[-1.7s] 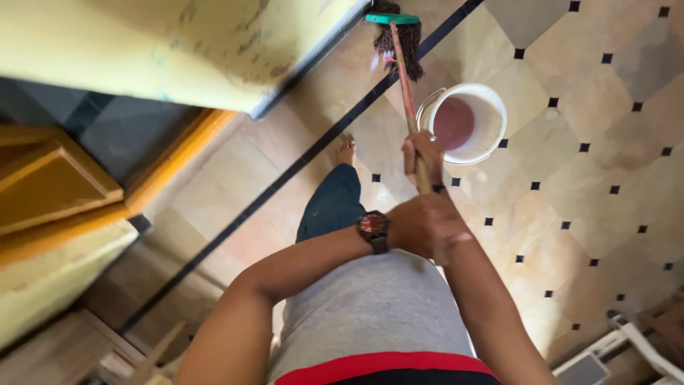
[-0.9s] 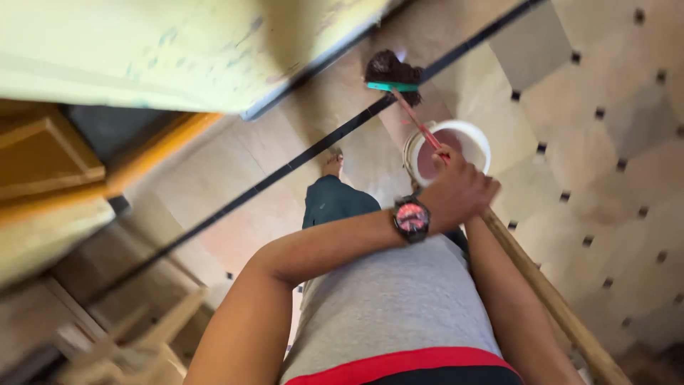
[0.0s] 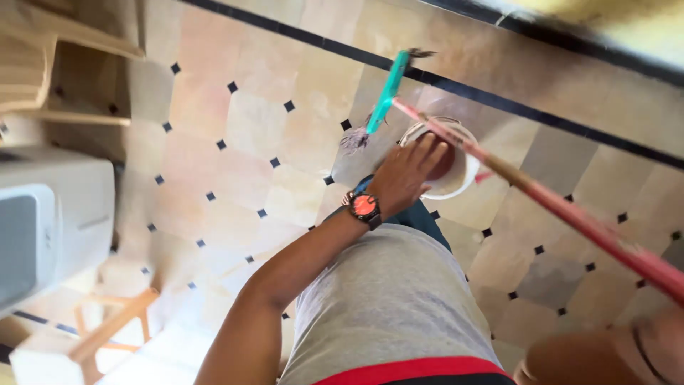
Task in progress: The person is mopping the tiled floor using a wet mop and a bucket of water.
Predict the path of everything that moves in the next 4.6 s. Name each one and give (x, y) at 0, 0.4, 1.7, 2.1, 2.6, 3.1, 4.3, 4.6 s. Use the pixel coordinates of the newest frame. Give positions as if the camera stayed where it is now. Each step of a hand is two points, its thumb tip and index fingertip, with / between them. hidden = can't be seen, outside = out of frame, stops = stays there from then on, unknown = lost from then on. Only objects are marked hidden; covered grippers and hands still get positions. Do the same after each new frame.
string mop with teal head and pink wooden handle: (461, 190) (459, 229) (547, 207) (622, 232) (603, 231) (594, 216) (581, 191) (618, 188)
left hand: (428, 188)/(439, 142) (395, 208)/(396, 197) (529, 196)/(529, 187) (561, 209)/(555, 207) (523, 230)/(517, 209) (533, 218)/(527, 195) (535, 234)/(527, 194) (539, 234)/(536, 190)

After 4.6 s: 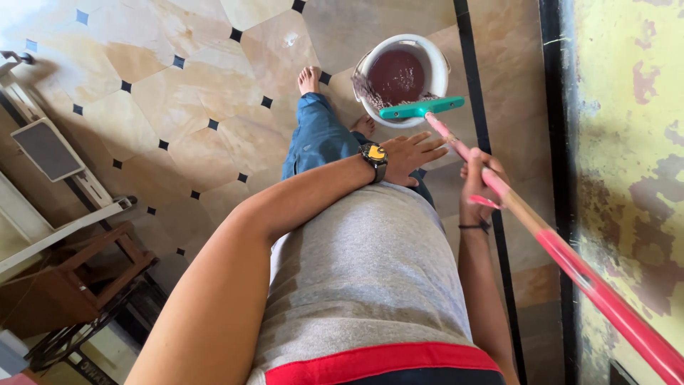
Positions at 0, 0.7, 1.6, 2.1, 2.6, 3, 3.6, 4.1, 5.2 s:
string mop with teal head and pink wooden handle: (500, 189) (490, 192) (477, 39) (436, 90) (417, 41) (416, 23) outside outside outside
left hand: (411, 186)/(447, 148) (407, 180)/(444, 146) (520, 213)/(589, 136) (504, 248)/(501, 193) (530, 248)/(495, 220) (522, 299)/(503, 262) (456, 164)/(450, 154) (409, 63)/(405, 59) (314, 9)/(304, 11)
right hand: (476, 151)/(472, 157) (467, 146)/(468, 143) (476, 27)/(468, 18) (430, 59)/(429, 59) (427, 36)/(429, 32) (424, 21)/(425, 24) (388, 92)/(407, 104) (387, 52)/(386, 38) outside

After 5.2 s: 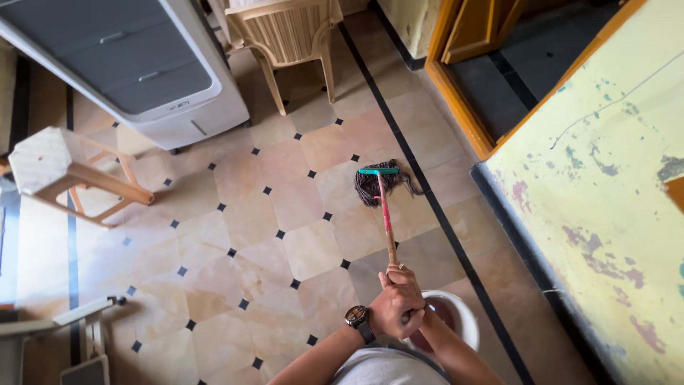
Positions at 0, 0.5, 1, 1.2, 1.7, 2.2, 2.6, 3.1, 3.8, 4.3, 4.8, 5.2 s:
string mop with teal head and pink wooden handle: (387, 224) (373, 196) (391, 140) (406, 115) (422, 69) (423, 32) outside outside outside outside outside outside
left hand: (418, 315)/(410, 315) (389, 277)/(380, 281) (412, 207)/(407, 211) (438, 172)/(433, 175) (453, 115)/(447, 120) (469, 76)/(468, 79) outside/(481, 2) outside outside outside outside outside
right hand: (380, 270)/(393, 279) (359, 252)/(374, 256) (379, 200)/(392, 203) (403, 171)/(414, 170) (411, 124)/(416, 125) (436, 79)/(441, 77) (444, 13)/(447, 5) (443, 8)/(446, 5) outside outside (430, 16)/(431, 18) outside

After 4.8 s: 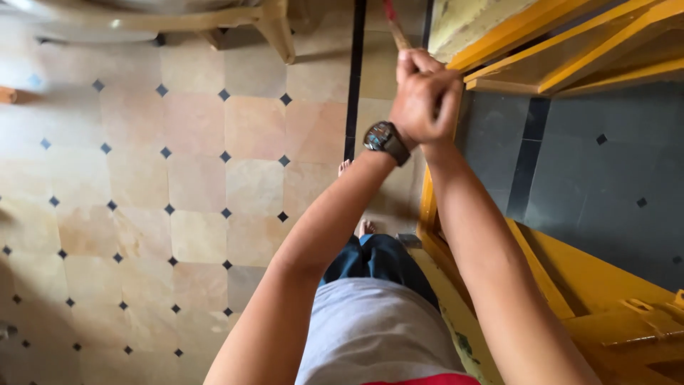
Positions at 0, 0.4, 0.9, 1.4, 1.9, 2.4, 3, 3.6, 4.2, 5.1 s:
string mop with teal head and pink wooden handle: (395, 27) (345, 220) (305, 240) (224, 366) outside outside outside outside outside outside
left hand: (453, 91)/(453, 89) (446, 333)/(433, 337) (358, 332)/(360, 328) outside outside outside outside outside outside outside
right hand: (402, 118)/(403, 119) (382, 239)/(379, 232) (330, 250)/(337, 251) (257, 353)/(261, 352) outside outside outside outside outside outside

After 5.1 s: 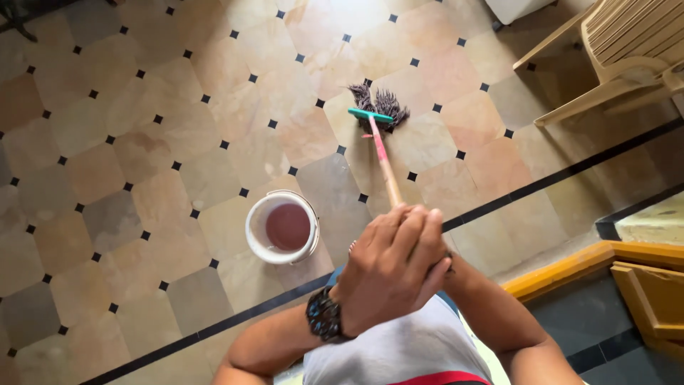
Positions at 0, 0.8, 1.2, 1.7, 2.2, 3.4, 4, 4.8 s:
string mop with teal head and pink wooden handle: (383, 156) (404, 125) (409, 151) (439, 150) (481, 142) (532, 115) (509, 134) (532, 131)
left hand: (443, 257)/(435, 211) (415, 195)/(410, 159) (417, 201)/(410, 188) (468, 210)/(462, 202) (527, 189)/(520, 184) (622, 168)/(608, 164) (609, 182)/(598, 175) (632, 217)/(623, 170)
right hand: (396, 217)/(383, 224) (387, 164)/(384, 162) (383, 198)/(386, 183) (417, 238)/(412, 230) (450, 233)/(445, 228) (515, 200)/(508, 200) (489, 202)/(490, 193) (522, 188)/(521, 178)

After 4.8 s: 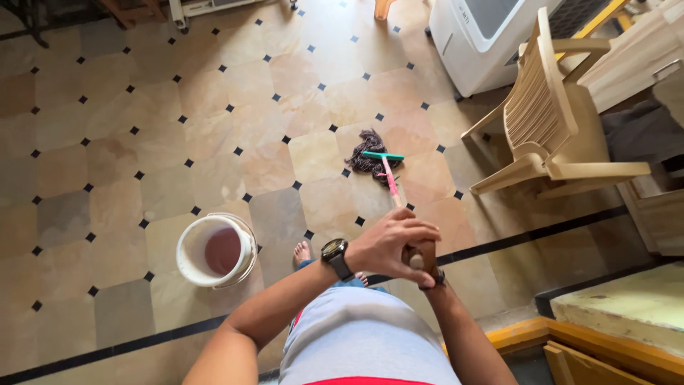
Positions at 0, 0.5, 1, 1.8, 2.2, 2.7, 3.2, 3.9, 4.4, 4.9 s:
string mop with teal head and pink wooden handle: (393, 190) (397, 201) (393, 182) (346, 168) (320, 123) (270, 70) (232, 32) outside outside outside
left hand: (431, 283)/(436, 238) (447, 302)/(425, 296) (427, 268)/(417, 269) (391, 241)/(381, 247) (366, 181)/(359, 185) (307, 129)/(304, 131) (262, 72)/(254, 77) outside outside outside
right hand: (400, 243)/(402, 234) (411, 247)/(412, 229) (402, 212)/(397, 220) (358, 201)/(355, 206) (334, 175)/(338, 155) (279, 112)/(283, 101) (252, 82)/(254, 75) outside outside outside

